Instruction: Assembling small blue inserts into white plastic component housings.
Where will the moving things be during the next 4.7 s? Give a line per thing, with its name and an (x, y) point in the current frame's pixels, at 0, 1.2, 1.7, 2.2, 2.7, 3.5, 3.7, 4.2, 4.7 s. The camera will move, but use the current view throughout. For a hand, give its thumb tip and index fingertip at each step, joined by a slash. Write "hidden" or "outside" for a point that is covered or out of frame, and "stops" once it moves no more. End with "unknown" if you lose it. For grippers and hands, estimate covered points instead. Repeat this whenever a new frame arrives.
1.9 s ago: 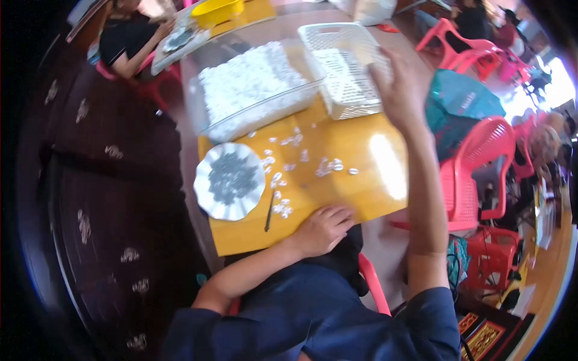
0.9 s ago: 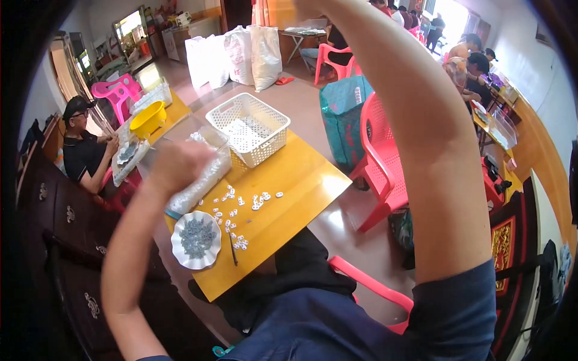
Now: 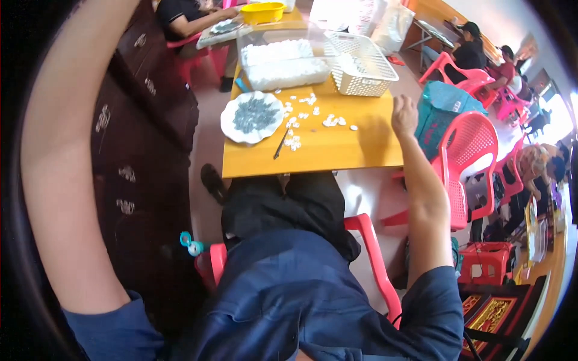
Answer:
left hand: outside (283, 146)/(276, 142) (285, 137)/(279, 136) (292, 138)/(286, 138) (289, 142)/(281, 138) (285, 140)/(281, 140) stops
right hand: (394, 99)/(400, 95) (337, 120)/(342, 113) (337, 121)/(340, 116) (335, 127)/(334, 123) (336, 132)/(336, 125) (333, 131)/(338, 121) (333, 135)/(340, 128) (333, 122)/(334, 117) (317, 127)/(317, 125)

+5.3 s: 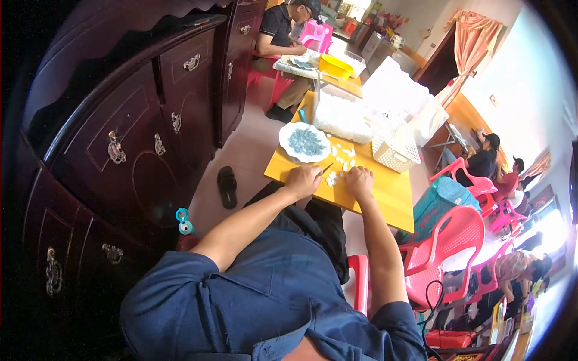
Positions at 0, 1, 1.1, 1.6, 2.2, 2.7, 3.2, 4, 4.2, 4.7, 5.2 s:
left hand: (321, 176)/(318, 176) (336, 192)/(336, 189) (337, 192)/(336, 190) (334, 193)/(332, 193) (324, 180)/(323, 181) stops
right hand: (348, 173)/(352, 175) (339, 191)/(334, 197) (338, 192)/(334, 198) (336, 193)/(336, 194) (349, 186)/(350, 183) (363, 180)/(364, 178) (357, 182)/(359, 182) (356, 186)/(356, 184) (357, 187)/(359, 186) (354, 184)/(361, 185) (367, 186)/(369, 185)

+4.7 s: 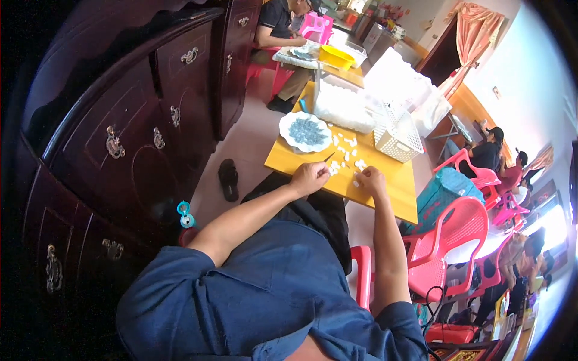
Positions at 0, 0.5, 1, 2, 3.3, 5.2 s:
left hand: (328, 173)/(325, 174) (328, 174)/(326, 174) (328, 174)/(325, 175) (341, 189)/(337, 187) (335, 187)/(332, 186) (331, 186)/(328, 188)
right hand: (357, 174)/(363, 175) (369, 176)/(371, 174) (356, 171)/(358, 172) (348, 186)/(345, 192) (343, 191)/(338, 194) (337, 192)/(336, 191)

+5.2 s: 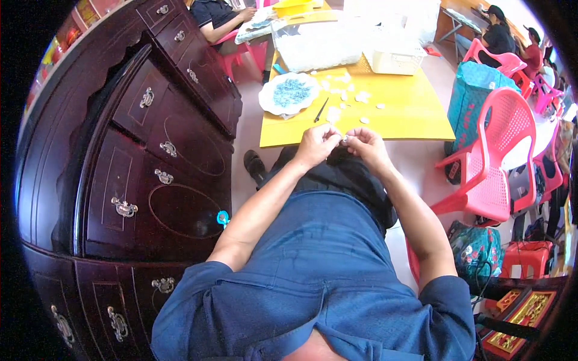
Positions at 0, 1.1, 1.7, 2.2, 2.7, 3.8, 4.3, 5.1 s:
small white plastic housing: (344, 139) (368, 126) (376, 123) (371, 122) (357, 129) (350, 136) stops
small white plastic housing: (364, 120) (364, 120) (354, 120) (344, 120) (337, 126) hidden hidden hidden
left hand: (339, 135)/(338, 138) (341, 128)/(342, 125) (366, 121)/(363, 118) (347, 127)/(346, 122) (344, 132)/(343, 124) (345, 132)/(345, 129) (338, 129)/(339, 125) (339, 132)/(339, 126)
right hand: (347, 138)/(346, 138) (366, 127)/(367, 124) (379, 121)/(381, 118) (374, 123)/(374, 120) (359, 129)/(359, 125) (351, 136)/(351, 134) stops

